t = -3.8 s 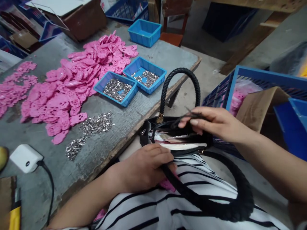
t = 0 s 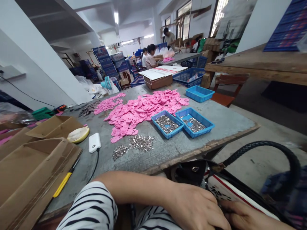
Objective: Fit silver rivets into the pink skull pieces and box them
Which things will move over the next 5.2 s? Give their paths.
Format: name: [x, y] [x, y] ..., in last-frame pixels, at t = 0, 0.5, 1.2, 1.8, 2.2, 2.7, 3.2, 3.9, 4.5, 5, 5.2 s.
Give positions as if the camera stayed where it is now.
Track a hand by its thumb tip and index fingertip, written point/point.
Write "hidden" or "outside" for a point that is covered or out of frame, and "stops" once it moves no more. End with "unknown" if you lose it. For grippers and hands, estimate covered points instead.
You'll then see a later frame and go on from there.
black handbag: [225, 190] [221, 185] [224, 193] [220, 191] [222, 191] [222, 193] [218, 190] [221, 189] [223, 187] stops
left hand: outside outside outside outside/[211, 229] outside outside [205, 229]/[213, 229] [201, 229]/outside outside/[209, 224] [210, 228]/[206, 223] [210, 228]/[204, 222]

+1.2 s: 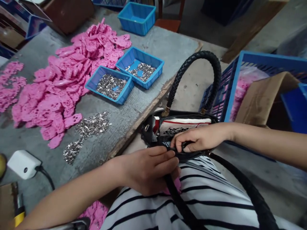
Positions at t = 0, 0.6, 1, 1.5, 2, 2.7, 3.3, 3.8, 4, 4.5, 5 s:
pink skull piece: [175, 186] [173, 183] [174, 184] [174, 184] [173, 183] [171, 185] [172, 181] [167, 178] stops
left hand: [173, 177]/[177, 171] [170, 175]/[175, 168] [171, 175]/[178, 168] [171, 176]/[179, 169] [170, 174]/[177, 168] [168, 176]/[174, 169] [173, 175]/[174, 166] [174, 171]/[171, 166] [174, 171]/[170, 166] [170, 169]/[170, 163] [168, 172]/[173, 165]
right hand: [181, 149]/[178, 155] [183, 141]/[184, 146] [176, 142]/[172, 140] [180, 146]/[163, 148] [192, 131]/[181, 137] unknown

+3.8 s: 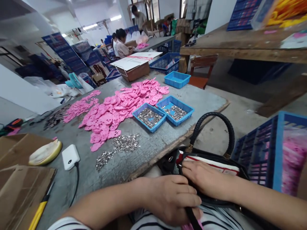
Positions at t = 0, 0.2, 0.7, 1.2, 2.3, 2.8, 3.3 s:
black handbag: [206, 172] [208, 174] [204, 176] [209, 181] hidden outside hidden
pink skull piece: [191, 226] [190, 226] [187, 221] [189, 225] [187, 174] [188, 186] [182, 181]
left hand: [199, 219]/[195, 212] [199, 219]/[194, 212] [195, 214]/[194, 208] [193, 218]/[198, 213] [190, 176]/[207, 179] [184, 183]/[207, 189] [176, 181]/[189, 180]
right hand: [187, 177]/[186, 182] [186, 179]/[190, 184] [221, 189]/[235, 204] [232, 194]/[248, 206] unknown

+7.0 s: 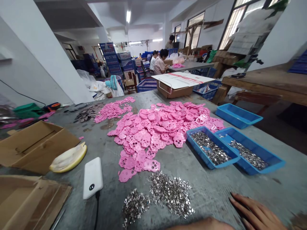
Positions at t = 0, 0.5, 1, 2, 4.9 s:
pink skull piece: hidden hidden outside outside [119, 195]

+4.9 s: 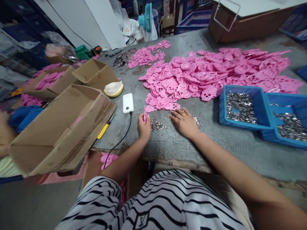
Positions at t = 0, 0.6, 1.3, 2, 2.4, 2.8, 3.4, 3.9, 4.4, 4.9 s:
pink skull piece: [145, 117] [150, 115] [150, 117] [158, 110] [157, 107] [159, 119] [196, 139] [196, 129] [203, 146] [204, 148]
left hand: [148, 115]/[146, 114] [153, 114]/[151, 112] [154, 115]/[152, 113] [160, 110]/[159, 107] [161, 108]/[159, 104] [164, 117]/[161, 113] [207, 142]/[203, 141] [195, 124]/[204, 131] [208, 141]/[209, 145] [210, 144]/[209, 150]
right hand: [172, 120]/[169, 117] [164, 118]/[163, 117] [171, 119]/[169, 119] [167, 130]/[167, 121] [161, 127]/[163, 114] [178, 120]/[176, 118] [192, 120]/[192, 121] [206, 129]/[204, 131] [212, 129]/[211, 129] [209, 127]/[207, 128]

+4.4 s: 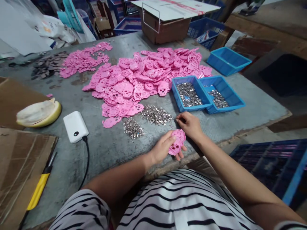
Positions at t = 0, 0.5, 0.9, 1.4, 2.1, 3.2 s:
pink skull piece: [177, 142] [178, 144] [177, 143] [162, 126] [161, 125] [165, 125]
small silver rivet: hidden hidden hidden [175, 124] [170, 132] hidden
left hand: [179, 136]/[180, 138] [182, 138]/[182, 142] [180, 137]/[181, 139] [172, 129]/[164, 125] [170, 131]/[163, 125] [169, 130]/[167, 112]
right hand: [177, 120]/[176, 121] [174, 119]/[173, 120] [173, 118]/[172, 119] [175, 123]/[178, 124] [168, 131]/[172, 133] [170, 128]/[172, 134]

